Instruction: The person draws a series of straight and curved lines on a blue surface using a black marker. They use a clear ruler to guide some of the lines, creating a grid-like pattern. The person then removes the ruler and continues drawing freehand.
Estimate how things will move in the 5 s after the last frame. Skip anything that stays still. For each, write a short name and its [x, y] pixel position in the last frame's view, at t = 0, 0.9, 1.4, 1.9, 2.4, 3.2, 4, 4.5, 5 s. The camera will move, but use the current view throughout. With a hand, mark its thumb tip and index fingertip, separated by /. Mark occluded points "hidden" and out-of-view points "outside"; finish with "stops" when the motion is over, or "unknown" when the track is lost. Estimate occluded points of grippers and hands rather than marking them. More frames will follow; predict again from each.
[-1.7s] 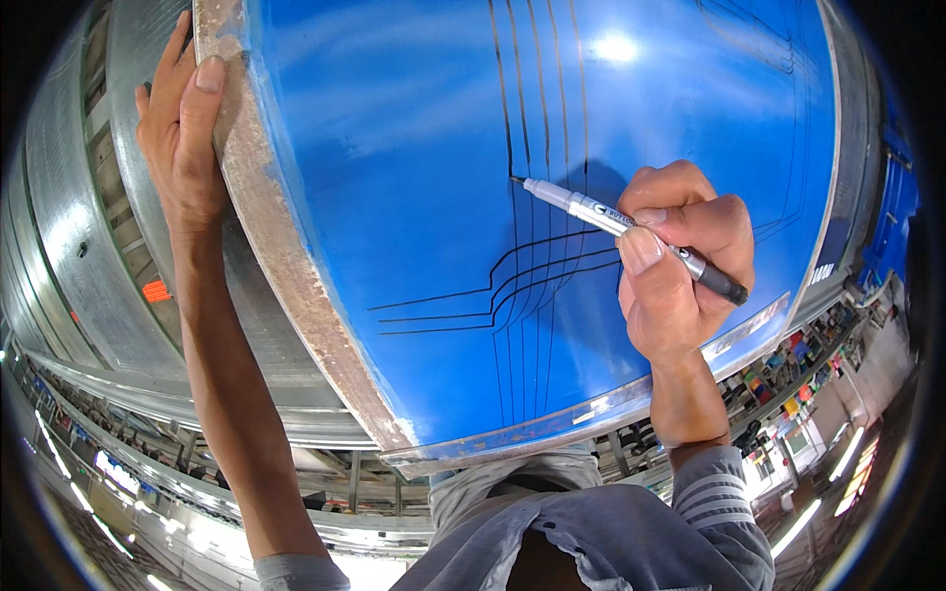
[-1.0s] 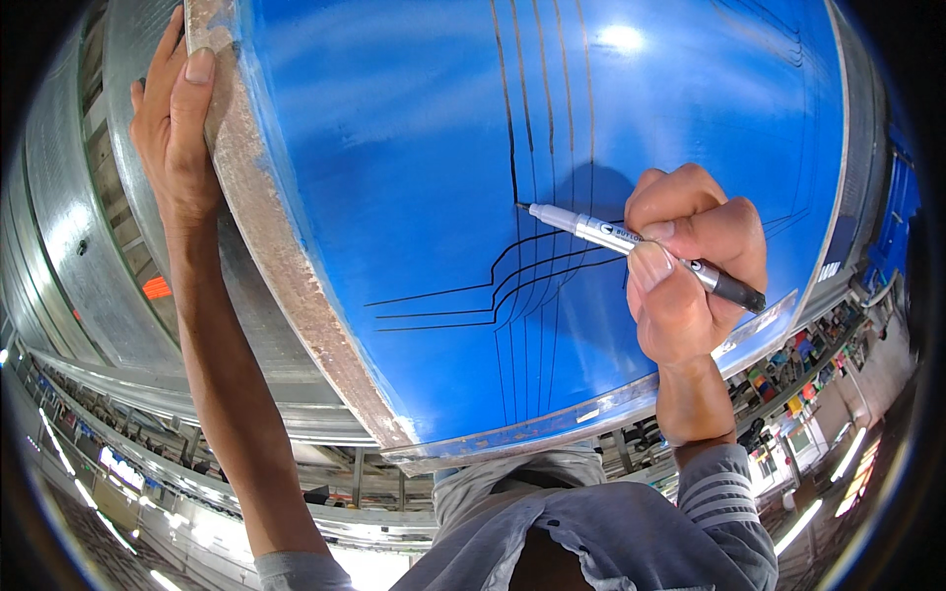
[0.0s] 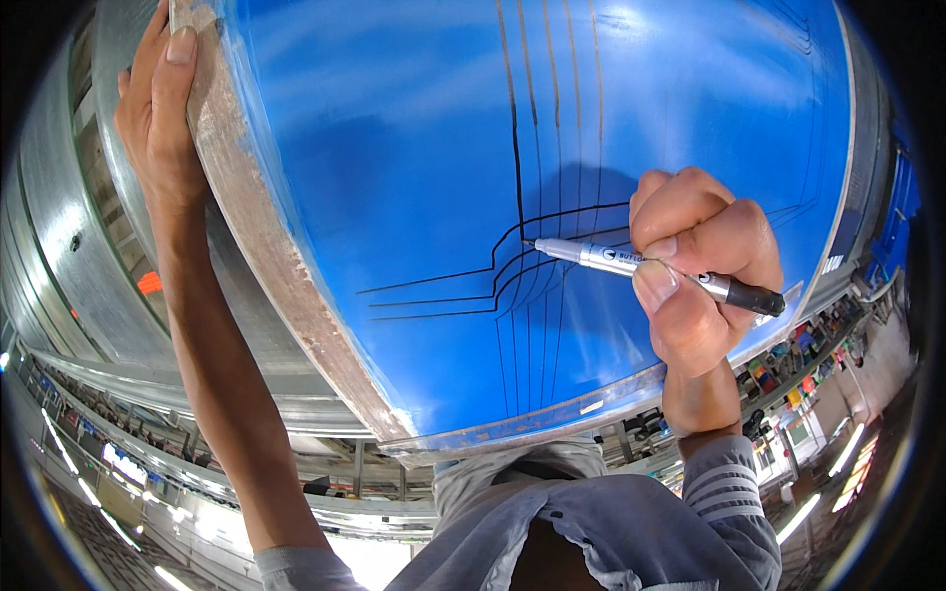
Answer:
black and white marker pen: [653, 267] [645, 298] [638, 318] [622, 328] [723, 217] [668, 195] [677, 229] [675, 252] [672, 273]
left hand: [193, 55]/[193, 4] [186, 51]/[186, 3] [186, 48]/outside [184, 47]/outside [193, 56]/[199, 5] [188, 67]/[215, 21] [183, 63]/[194, 16] [181, 58]/[181, 12] [178, 56]/[181, 14]
right hand: [648, 279]/[680, 260] [628, 317]/[658, 288] [609, 330]/[639, 304] [603, 348]/[641, 313] [741, 221]/[768, 208] [652, 198]/[696, 190] [669, 234]/[704, 219] [673, 258]/[693, 241] [655, 280]/[689, 258]

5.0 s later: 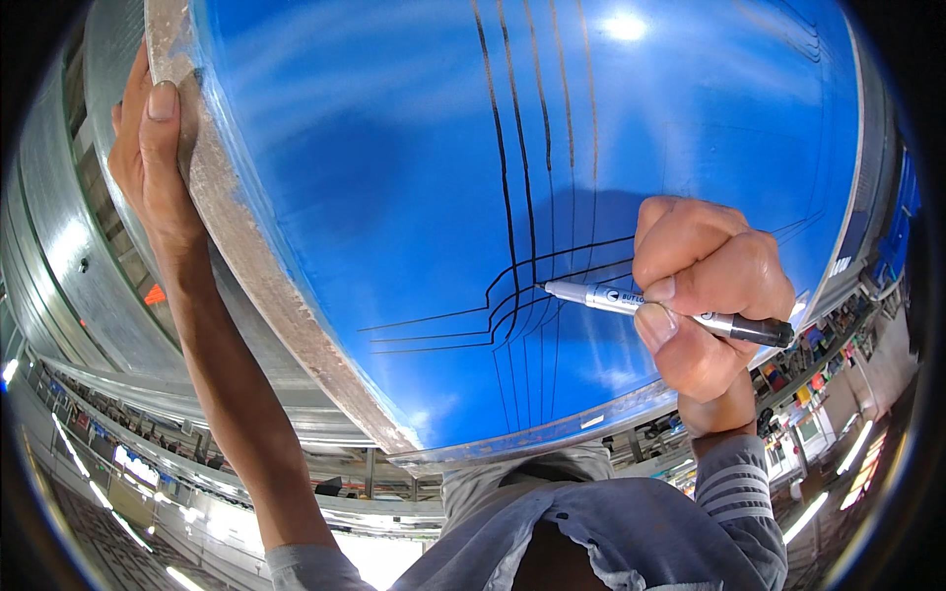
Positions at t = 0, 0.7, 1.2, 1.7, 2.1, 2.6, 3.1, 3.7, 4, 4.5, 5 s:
black and white marker pen: [665, 312] [696, 235] [685, 223] [688, 240] [687, 253] [689, 271] [687, 292] [705, 242] [698, 227] [701, 237] [703, 253]
left hand: [163, 97]/[167, 44] [167, 102]/[174, 45] [171, 106]/[188, 50] [163, 106]/[172, 45] stops
right hand: [648, 316]/[682, 299] [705, 248]/[746, 234] [676, 228]/[722, 224] [676, 238]/[722, 235] [677, 254]/[720, 245] [676, 280]/[713, 261] [669, 308]/[705, 282] [715, 249]/[746, 242] [694, 228]/[740, 227] [695, 231]/[738, 232] [701, 258]/[734, 244]

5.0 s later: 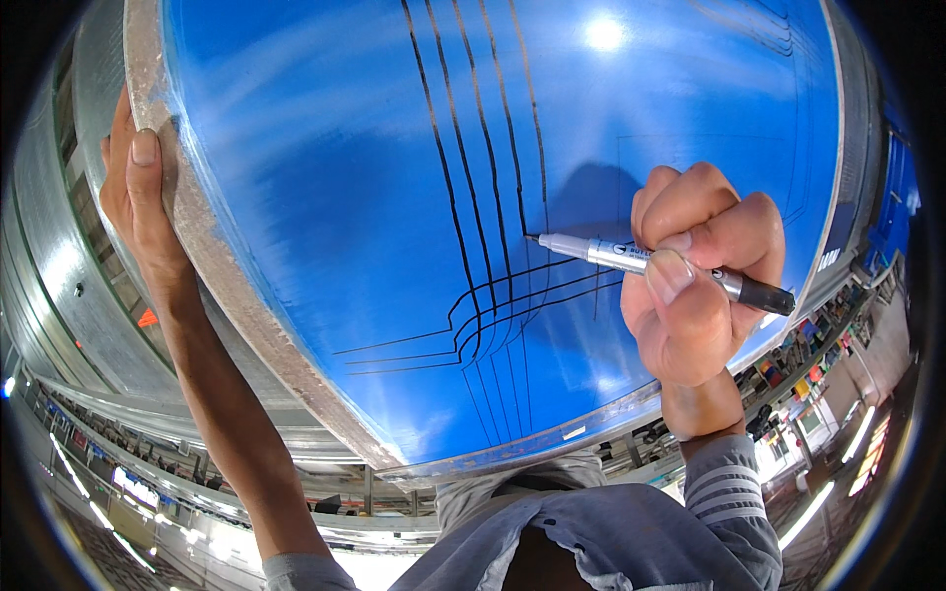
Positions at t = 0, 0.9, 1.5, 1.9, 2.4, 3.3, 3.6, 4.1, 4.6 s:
black and white marker pen: [664, 266] [674, 270] [748, 241] [733, 248] [676, 238] [672, 241] [673, 248] [671, 266] [669, 289]
left hand: [149, 139]/[150, 84] [147, 140]/[144, 81] [155, 130]/[161, 78] [160, 113]/[148, 66] [159, 125]/[163, 71] [153, 127]/[156, 77] [151, 126]/[152, 75] [145, 128]/[142, 79] [141, 126]/[141, 76]
right hand: [661, 271]/[696, 254] [681, 281]/[713, 269] [808, 259]/[803, 232] [762, 278]/[772, 242] [671, 236]/[704, 235] [659, 235]/[693, 236] [666, 244]/[696, 241] [669, 263]/[695, 256] [650, 283]/[689, 282]

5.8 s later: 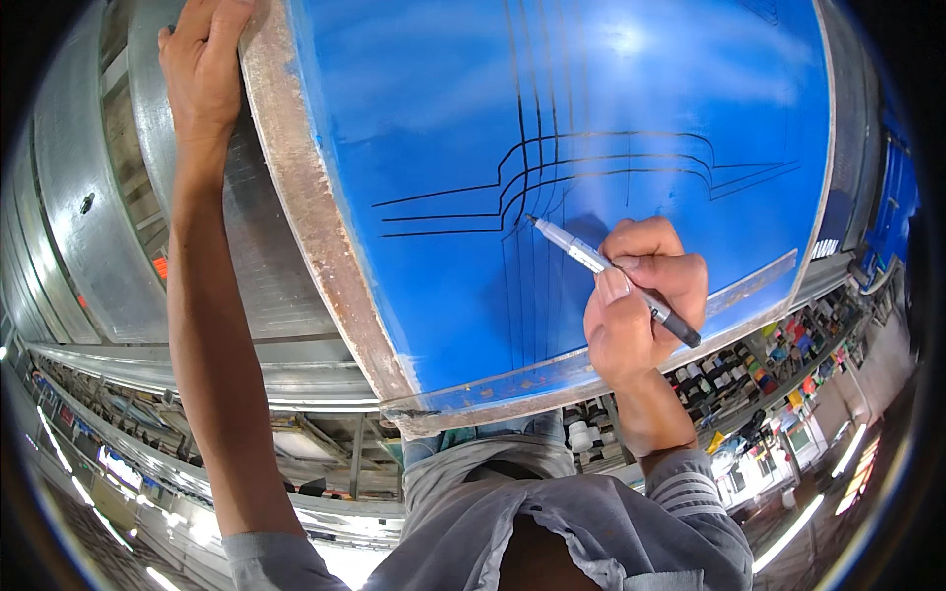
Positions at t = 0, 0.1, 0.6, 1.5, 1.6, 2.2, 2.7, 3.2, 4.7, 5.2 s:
black and white marker pen: [616, 278] [613, 275] [608, 278] [606, 287] [615, 279] [584, 306] [574, 300] [580, 294] [621, 338] [579, 369]
left hand: outside outside outside outside outside outside outside [252, 11]/outside [242, 7]/outside [225, 6]/outside
right hand: [605, 273]/[640, 265] [600, 273]/[633, 265] [596, 276]/[631, 273] [597, 288]/[632, 277] [611, 283]/[647, 272] [576, 308]/[610, 297] [558, 300]/[587, 295] [561, 290]/[582, 288] [602, 337]/[622, 331] [558, 377]/[577, 371]

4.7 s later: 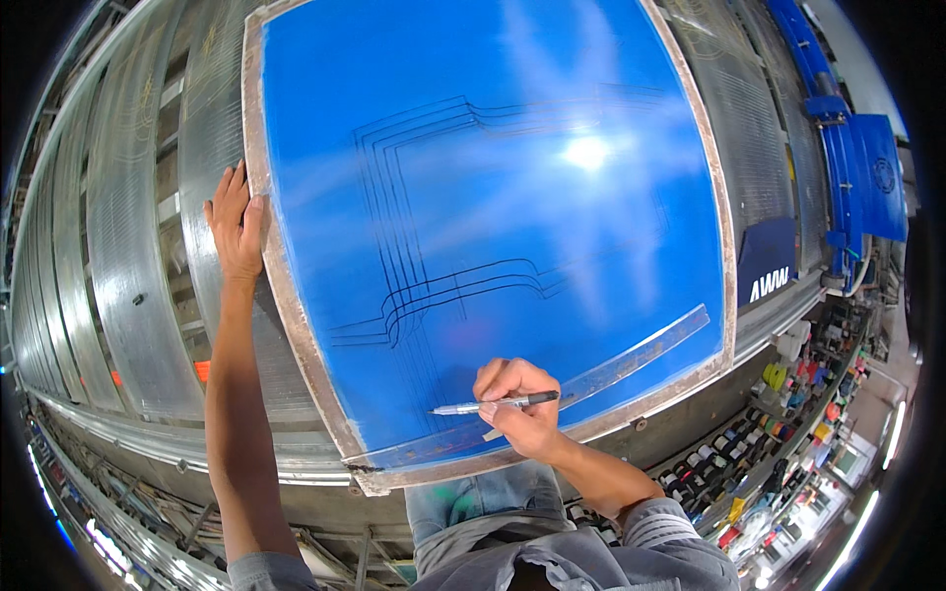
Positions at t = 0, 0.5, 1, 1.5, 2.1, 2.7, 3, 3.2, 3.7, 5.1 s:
black and white marker pen: [495, 403] [458, 422] [507, 410] [481, 342] [475, 328] [477, 335] [477, 341] [476, 344] [468, 351] [481, 327]
left hand: [258, 197]/[252, 168] [248, 195]/[242, 162] [242, 193]/[238, 159] [264, 190]/[256, 153] [262, 186]/[248, 149] stops
right hand: [483, 405]/[493, 398] [442, 427]/[454, 422] [495, 413]/[504, 399] [475, 345]/[490, 332] [468, 326]/[480, 320] [468, 332]/[483, 328] [468, 339]/[482, 334] [467, 343]/[479, 338] [462, 352]/[471, 344] [474, 324]/[489, 320]

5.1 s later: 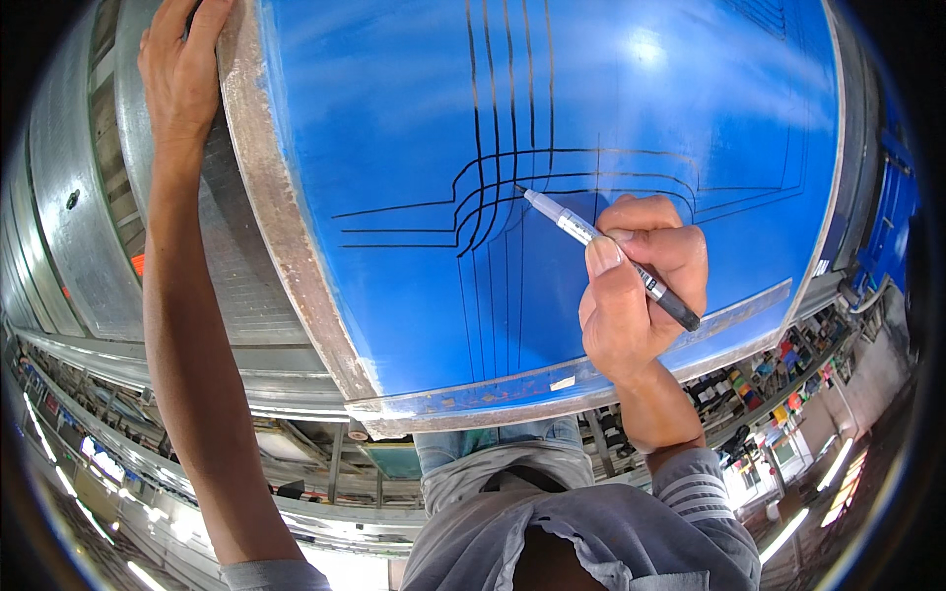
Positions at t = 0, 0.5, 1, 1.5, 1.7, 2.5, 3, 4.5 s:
black and white marker pen: [610, 253] [612, 265] [606, 277] [595, 287] [598, 291] [620, 231] [619, 231] [622, 266]
right hand: [598, 244]/[629, 246] [596, 258]/[629, 258] [586, 268]/[619, 267] [574, 283]/[607, 279] [580, 284]/[613, 277] [609, 235]/[640, 231] [606, 232]/[637, 231] [612, 269]/[646, 261]

